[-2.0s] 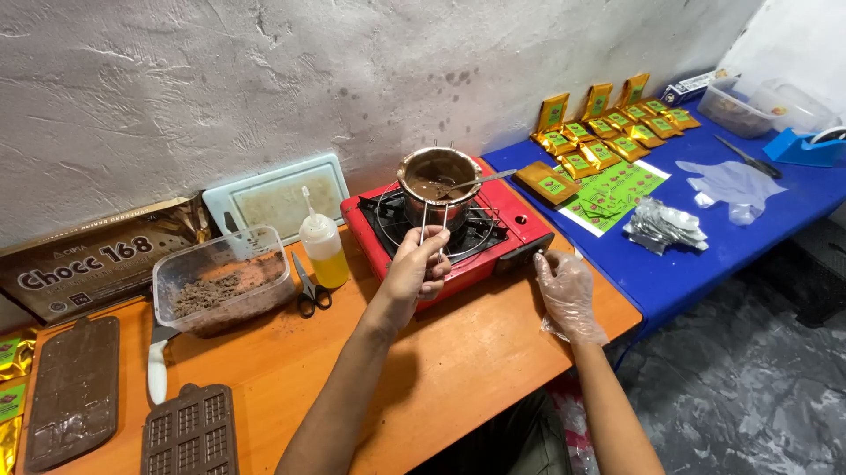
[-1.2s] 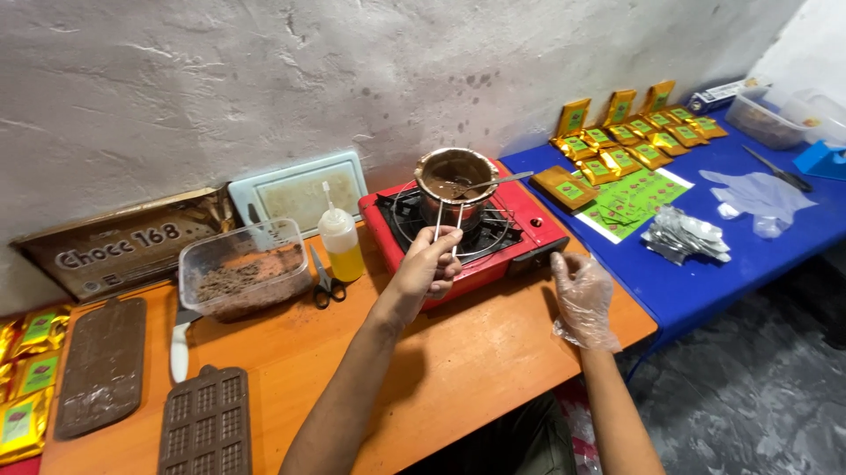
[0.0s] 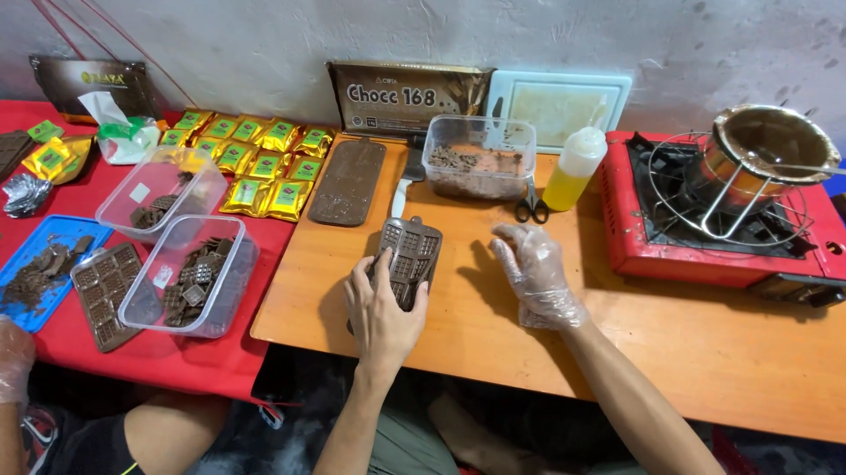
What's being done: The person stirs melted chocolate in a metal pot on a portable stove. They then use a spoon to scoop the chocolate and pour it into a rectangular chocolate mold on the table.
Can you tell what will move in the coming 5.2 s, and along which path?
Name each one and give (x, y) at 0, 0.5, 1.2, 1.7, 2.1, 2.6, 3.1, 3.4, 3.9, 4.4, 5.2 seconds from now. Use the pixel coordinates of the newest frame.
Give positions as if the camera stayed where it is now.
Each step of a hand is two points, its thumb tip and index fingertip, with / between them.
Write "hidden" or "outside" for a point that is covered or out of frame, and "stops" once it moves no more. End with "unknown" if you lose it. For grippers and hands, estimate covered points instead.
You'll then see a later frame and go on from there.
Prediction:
small metal melting pot with wire handle: (775, 145) (775, 145) (775, 145) (775, 145) (775, 145) (775, 145) (775, 145) (775, 145) (775, 145) (727, 92) (757, 76)
metal spoon: (809, 168) (809, 168) (809, 168) (809, 168) (809, 168) (809, 168) (809, 168) (809, 168) (716, 163) (740, 95) (774, 77)
brown silicone chocolate mold: (400, 270) (424, 294) (445, 284) (446, 290) (446, 290) (446, 290) (461, 291) (449, 272) stops
brown silicone chocolate mold: hidden (362, 306) (362, 306) (357, 306) (358, 304) (413, 195) stops
left hand: (421, 286)/(387, 252) (407, 271)/(420, 253) (495, 346)/(453, 290) (424, 314)/(379, 279) (392, 313)/(346, 277) (433, 311)/(408, 283) (486, 337)/(467, 301) (540, 280)/(539, 265) (638, 214)/(660, 228) (627, 187)/(649, 227) (654, 174)/(661, 214)
right hand: (493, 241)/(493, 228) (501, 239)/(492, 231) (483, 246)/(480, 237) (487, 245)/(480, 236) (486, 245)/(480, 237) (472, 259)/(473, 245) (497, 249)/(496, 240) (623, 238)/(612, 248) (717, 170)/(724, 174) (722, 109)/(714, 114) (769, 96)/(755, 103)

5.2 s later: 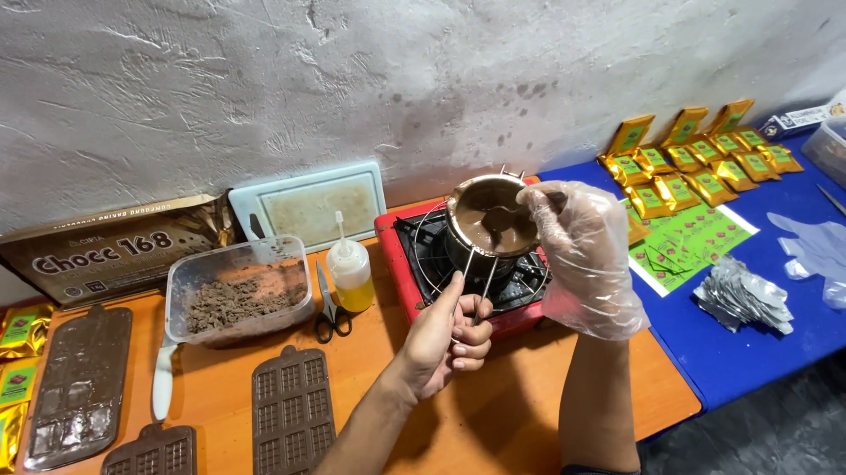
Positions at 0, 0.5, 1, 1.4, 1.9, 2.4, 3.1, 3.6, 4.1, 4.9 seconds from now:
metal spoon: (513, 212) (506, 202) (501, 200) (499, 214) (516, 209) (497, 216) (504, 224) (497, 199) (505, 199) (529, 189)
left hand: (462, 271)/(479, 316) (467, 273)/(494, 311) (464, 270)/(505, 305) (479, 279)/(502, 308) (474, 275)/(493, 316) (472, 274)/(501, 317) (481, 279)/(523, 288) (472, 268)/(498, 305) stops
right hand: (532, 190)/(524, 195) (522, 186)/(514, 186) (528, 187)/(514, 191) (515, 203)/(510, 204) (540, 197)/(524, 207) (526, 195)/(518, 204) (513, 210)/(506, 218) (512, 186)/(509, 187) (516, 197)/(516, 196) (545, 194)/(545, 196)

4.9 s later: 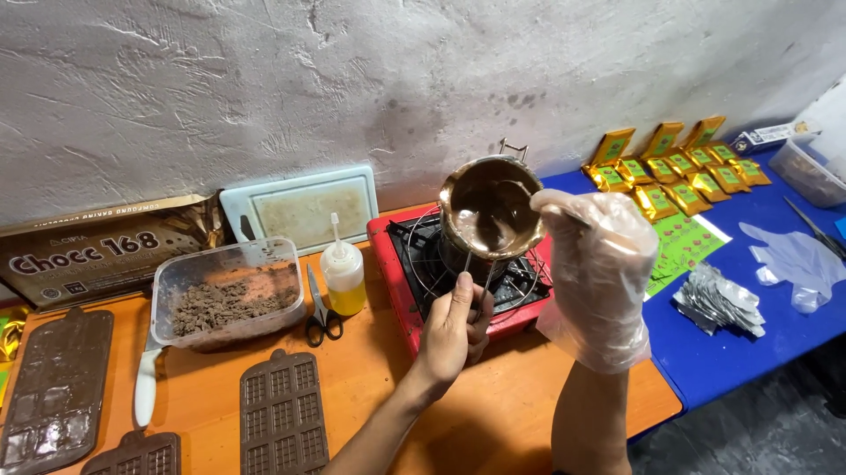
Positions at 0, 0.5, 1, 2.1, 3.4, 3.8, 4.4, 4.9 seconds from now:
small metal melting pot with wire handle: (493, 208) (485, 204) (486, 208) (477, 204) stops
metal spoon: (526, 197) (510, 207) (519, 211) (493, 205) (491, 212) (491, 208) (503, 208) (500, 222)
left hand: (462, 274)/(492, 315) (452, 271)/(485, 314) (451, 269)/(485, 312) (445, 267)/(481, 309) (444, 268)/(478, 309) (443, 268)/(477, 309) (442, 268)/(476, 310) (445, 270)/(472, 314)
right hand: (540, 202)/(539, 205) (515, 218)/(522, 225) (529, 210)/(534, 211) (505, 213)/(510, 213) (499, 213)/(499, 219) (501, 212)/(504, 212) (517, 209)/(514, 212) (521, 214)/(508, 212)

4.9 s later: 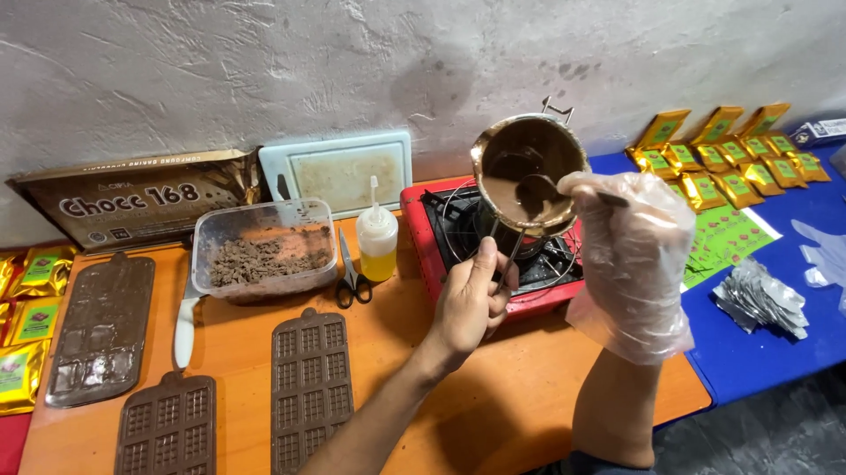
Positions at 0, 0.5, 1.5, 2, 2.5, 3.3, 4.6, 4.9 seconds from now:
small metal melting pot with wire handle: (530, 172) (529, 174) (528, 173) (526, 171) (532, 168) (523, 166) (381, 299) (296, 339)
metal spoon: (558, 191) (559, 184) (567, 177) (568, 177) (616, 176) (639, 195) (556, 288) (429, 321)
left hand: (487, 241)/(510, 288) (487, 242)/(508, 289) (486, 241)/(514, 287) (482, 239)/(513, 285) (484, 238)/(507, 288) (473, 234)/(498, 285) (333, 387)/(364, 428) (265, 426)/(299, 461)
right hand: (584, 183)/(565, 182) (586, 180)/(567, 180) (576, 182)/(580, 181) (584, 178)/(579, 180) (671, 159)/(628, 160) (702, 187)/(661, 189) (613, 279)/(592, 277) (473, 295)/(461, 302)

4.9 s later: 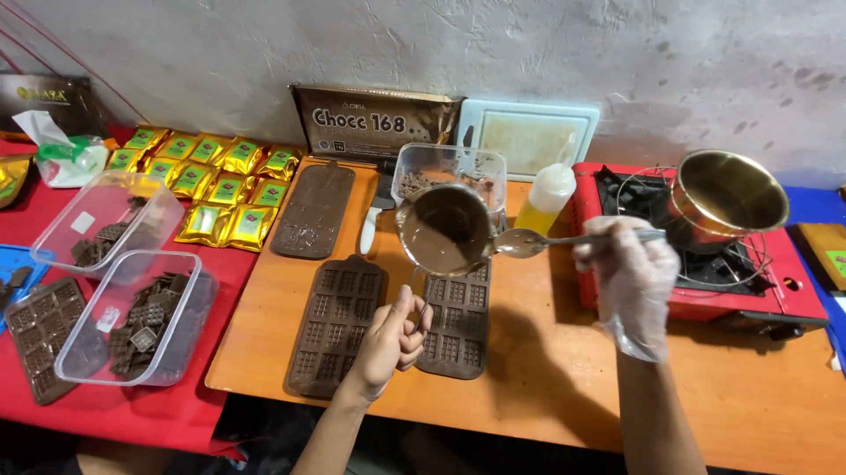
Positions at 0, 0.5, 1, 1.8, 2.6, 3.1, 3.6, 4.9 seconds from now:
small metal melting pot with wire handle: (446, 230) (400, 241) (391, 245) (399, 246) (401, 247) (401, 248) (391, 244) (364, 246)
metal spoon: (566, 240) (482, 248) (448, 253) (445, 256) (439, 264) (441, 265) (455, 264) (452, 254)
left hand: (408, 290)/(426, 329) (377, 307)/(402, 335) (371, 313)/(397, 338) (377, 315)/(400, 340) (378, 315)/(401, 341) (378, 315)/(401, 340) (370, 313)/(398, 339) (352, 320)/(383, 341)
right hand: (617, 222)/(603, 228) (516, 242)/(504, 241) (471, 257)/(460, 250) (465, 245)/(452, 249) (468, 243)/(458, 249) (471, 245)/(459, 253) (489, 241)/(486, 243) (479, 236)/(465, 242)

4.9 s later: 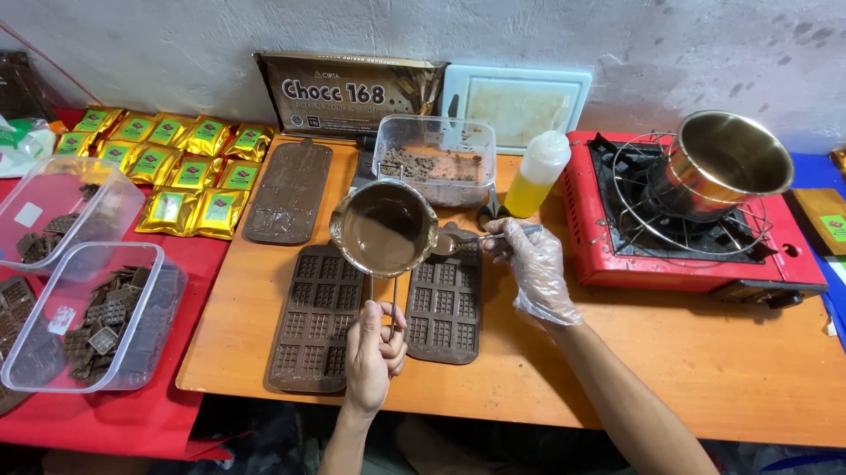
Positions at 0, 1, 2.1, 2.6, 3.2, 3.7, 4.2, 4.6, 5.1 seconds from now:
right hand: (506, 220)/(490, 226) (496, 224)/(481, 230) (489, 222)/(476, 229) (488, 221)/(475, 228) (484, 222)/(474, 225) (479, 223)/(472, 225) (476, 223)/(473, 222) (479, 222)/(474, 221) (483, 222)/(477, 223)

